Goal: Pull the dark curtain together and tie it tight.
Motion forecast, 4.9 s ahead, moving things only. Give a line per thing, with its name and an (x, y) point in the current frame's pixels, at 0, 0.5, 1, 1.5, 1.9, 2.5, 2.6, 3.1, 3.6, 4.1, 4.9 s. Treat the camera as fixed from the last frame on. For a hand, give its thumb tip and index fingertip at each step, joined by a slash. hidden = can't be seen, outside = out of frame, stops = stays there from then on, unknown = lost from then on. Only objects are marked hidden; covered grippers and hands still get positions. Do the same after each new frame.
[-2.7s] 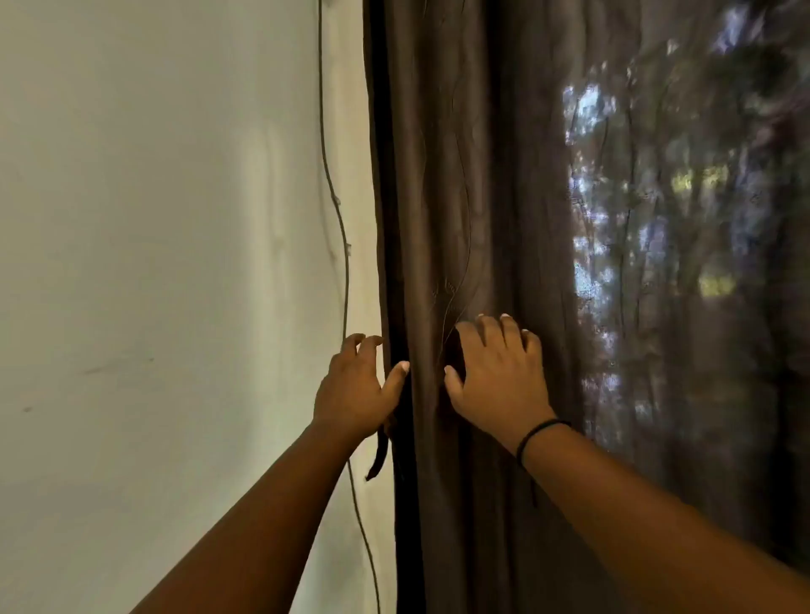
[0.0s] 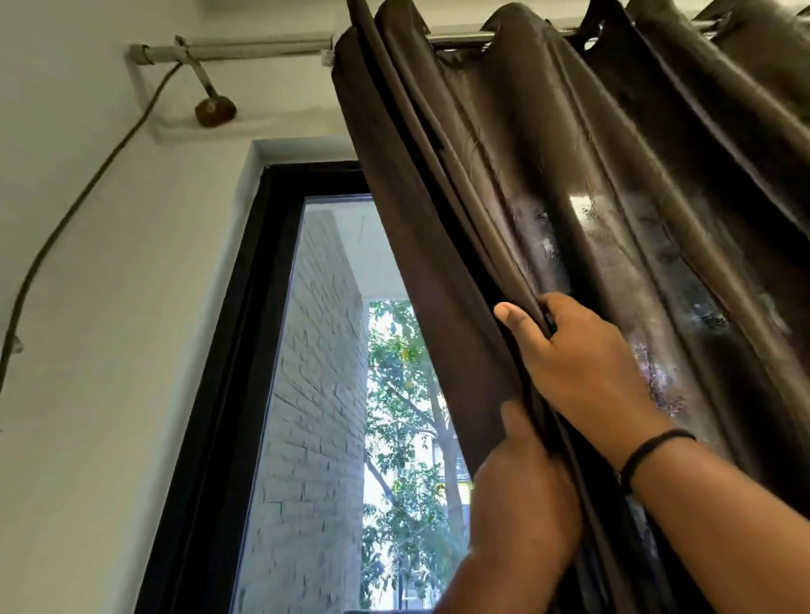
dark brown curtain: (570, 291) (405, 294) (321, 285) (424, 305) (542, 294) (696, 285) (678, 291) (508, 315) (491, 320) (329, 304) (414, 344)
left hand: (585, 431)/(561, 426) (302, 382)/(260, 359) (188, 323)/(199, 323) (353, 336)/(318, 303) (487, 302)/(482, 334) (669, 291)/(675, 312) (645, 298)/(641, 322) (424, 330)/(424, 342) (406, 316)/(407, 341) (323, 314)/(331, 300) (460, 414)/(389, 370)
right hand: (501, 299)/(526, 322) (359, 344)/(366, 299) (201, 336)/(202, 345) (486, 300)/(533, 244) (494, 303)/(518, 334) (680, 307)/(674, 325) (655, 320)/(646, 333) (465, 325)/(465, 318) (584, 344)/(589, 343) (342, 318)/(343, 326) (438, 339)/(415, 368)

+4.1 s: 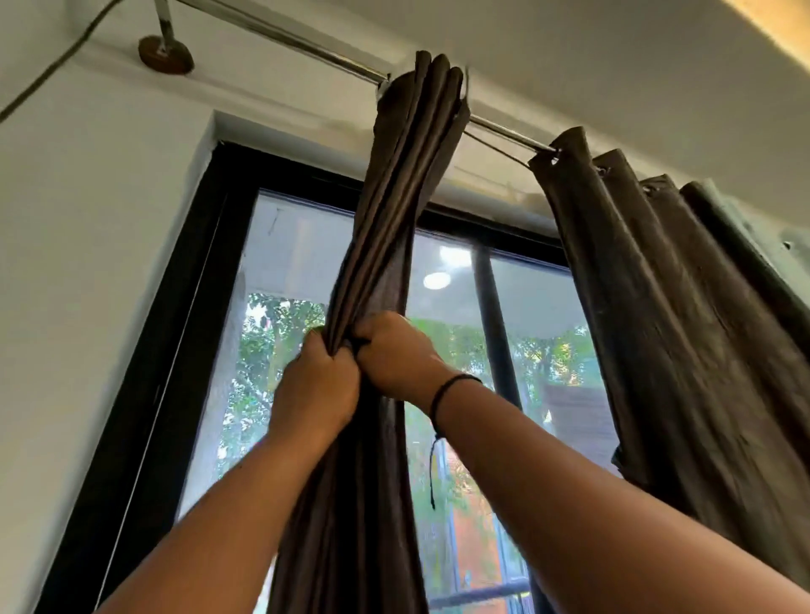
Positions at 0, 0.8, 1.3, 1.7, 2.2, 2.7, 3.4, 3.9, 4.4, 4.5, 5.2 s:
dark brown curtain: (367, 342) (411, 381) (406, 518) outside outside outside outside outside outside outside outside
left hand: (339, 343)/(338, 327) (441, 443)/(377, 398) (461, 537)/(346, 480) outside outside outside outside outside outside outside outside
right hand: (357, 349)/(350, 355) (444, 383)/(413, 402) (367, 532)/(389, 522) outside outside outside outside outside outside outside outside

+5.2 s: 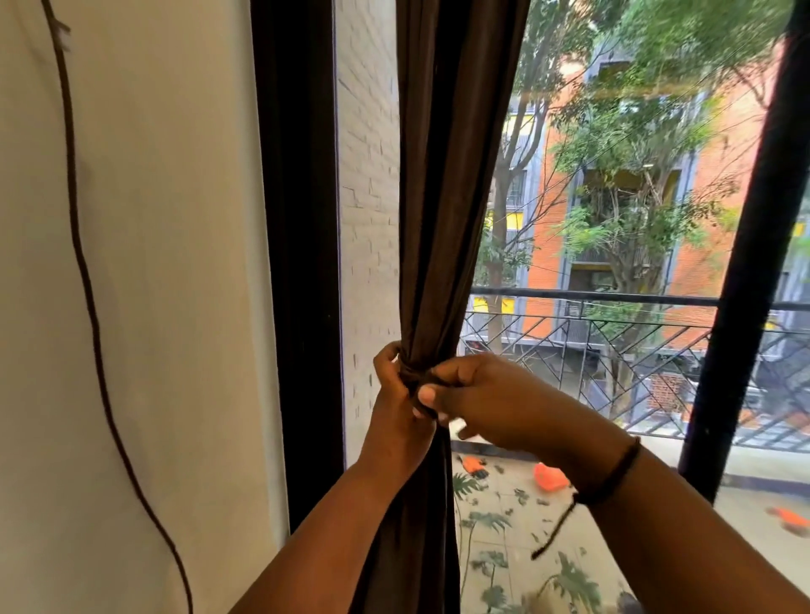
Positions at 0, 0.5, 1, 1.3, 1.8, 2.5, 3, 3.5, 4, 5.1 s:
dark brown curtain: (433, 317) (436, 303) (438, 304) (440, 302) (443, 301) (466, 301) (460, 301) (455, 296) (419, 301) (440, 298)
brown fabric tieback strap: (420, 377) (433, 372) (428, 375) (430, 395) (436, 388) (483, 365) (456, 368) (445, 359) (417, 368) (432, 360)
left hand: (440, 382)/(418, 343) (440, 402)/(428, 344) (441, 356)/(425, 341) (427, 376)/(418, 342) (445, 393)/(451, 346) (472, 362)/(472, 359) (465, 367)/(470, 363) (447, 372)/(450, 375) (408, 376)/(415, 366) (431, 381)/(419, 362)
right hand: (419, 392)/(418, 420) (430, 378)/(411, 372) (420, 423)/(412, 401) (429, 415)/(445, 399) (451, 391)/(448, 379) (526, 355)/(509, 352) (465, 381)/(455, 349) (452, 352)/(439, 333) (417, 403)/(423, 359) (447, 356)/(433, 341)

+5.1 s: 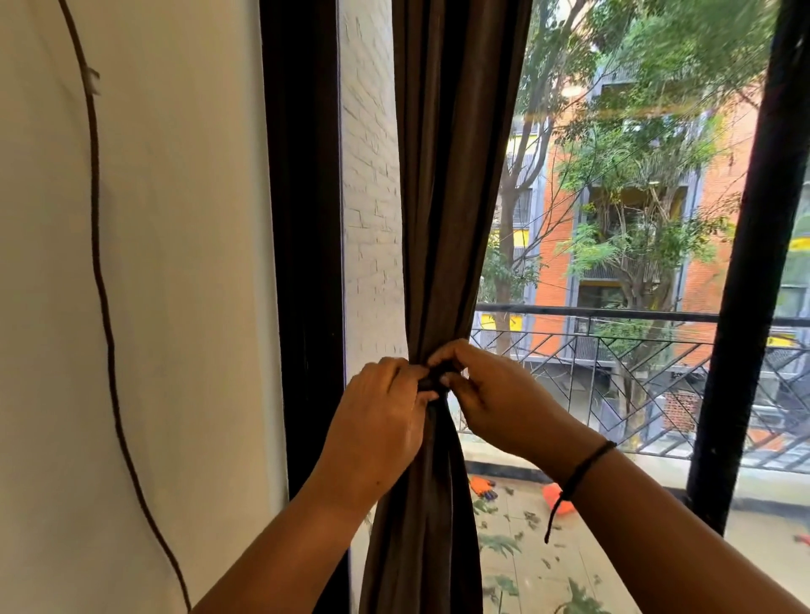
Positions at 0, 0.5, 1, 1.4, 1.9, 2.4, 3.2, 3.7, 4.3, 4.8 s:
dark brown curtain: (439, 317) (422, 323) (434, 317) (421, 310) (435, 321) (460, 325) (458, 328) (440, 324) (451, 274) (458, 185)
brown fabric tieback strap: (434, 377) (424, 397) (432, 386) (418, 416) (432, 402) (449, 402) (445, 396) (431, 400) stops
left hand: (430, 398)/(419, 379) (425, 369)/(414, 383) (453, 412)/(437, 400) (430, 397)/(423, 394) (413, 394)/(423, 390) (424, 381)/(425, 393) (428, 343)/(452, 375) (400, 348)/(403, 359) (397, 266)/(420, 303) (326, 166)/(340, 157)
right hand: (446, 373)/(432, 359) (427, 427)/(407, 384) (436, 398)/(435, 407) (416, 452)/(453, 391) (437, 432)/(459, 458) (470, 435)/(469, 405) (437, 400)/(464, 406) (444, 433)/(478, 471) (465, 374)/(482, 390) (580, 191)/(561, 204)

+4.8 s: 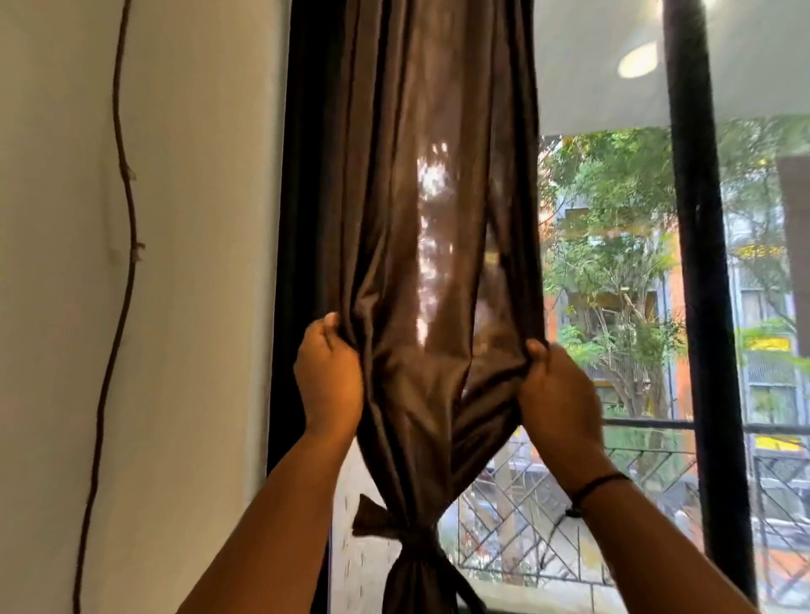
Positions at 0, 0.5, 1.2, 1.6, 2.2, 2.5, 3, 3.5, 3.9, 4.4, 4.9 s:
dark brown curtain: (437, 329) (454, 368) (407, 520) (417, 552) (413, 581) outside outside outside outside outside outside
left hand: (325, 321)/(337, 311) (436, 453)/(448, 465) (345, 608)/outside outside outside outside outside outside outside outside unknown
right hand: (538, 342)/(524, 349) (469, 450)/(457, 476) outside outside outside outside outside outside outside unknown

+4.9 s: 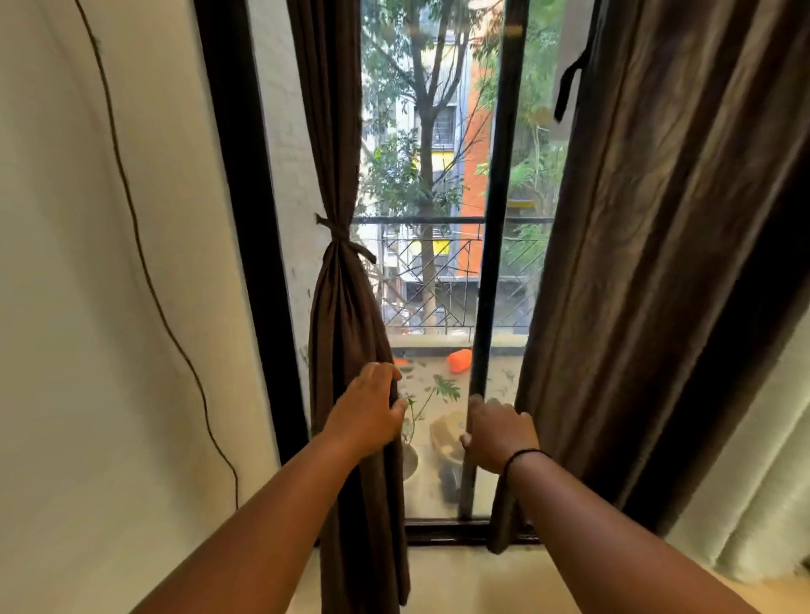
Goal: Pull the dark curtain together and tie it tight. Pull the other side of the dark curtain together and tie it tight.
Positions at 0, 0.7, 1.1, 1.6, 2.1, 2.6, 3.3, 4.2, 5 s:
dark brown curtain: (658, 266) (658, 266) (658, 266) (702, 91) outside outside outside outside outside
left hand: (407, 397)/(399, 375) (620, 303)/(613, 293) (610, 186)/(596, 163) (646, 51)/(627, 1) outside outside outside outside outside
right hand: (464, 427)/(472, 402) (690, 343)/(696, 328) (650, 225)/(675, 216) (672, 80)/(690, 81) (724, 22)/(726, 4) outside/(799, 18) (687, 6)/outside outside outside

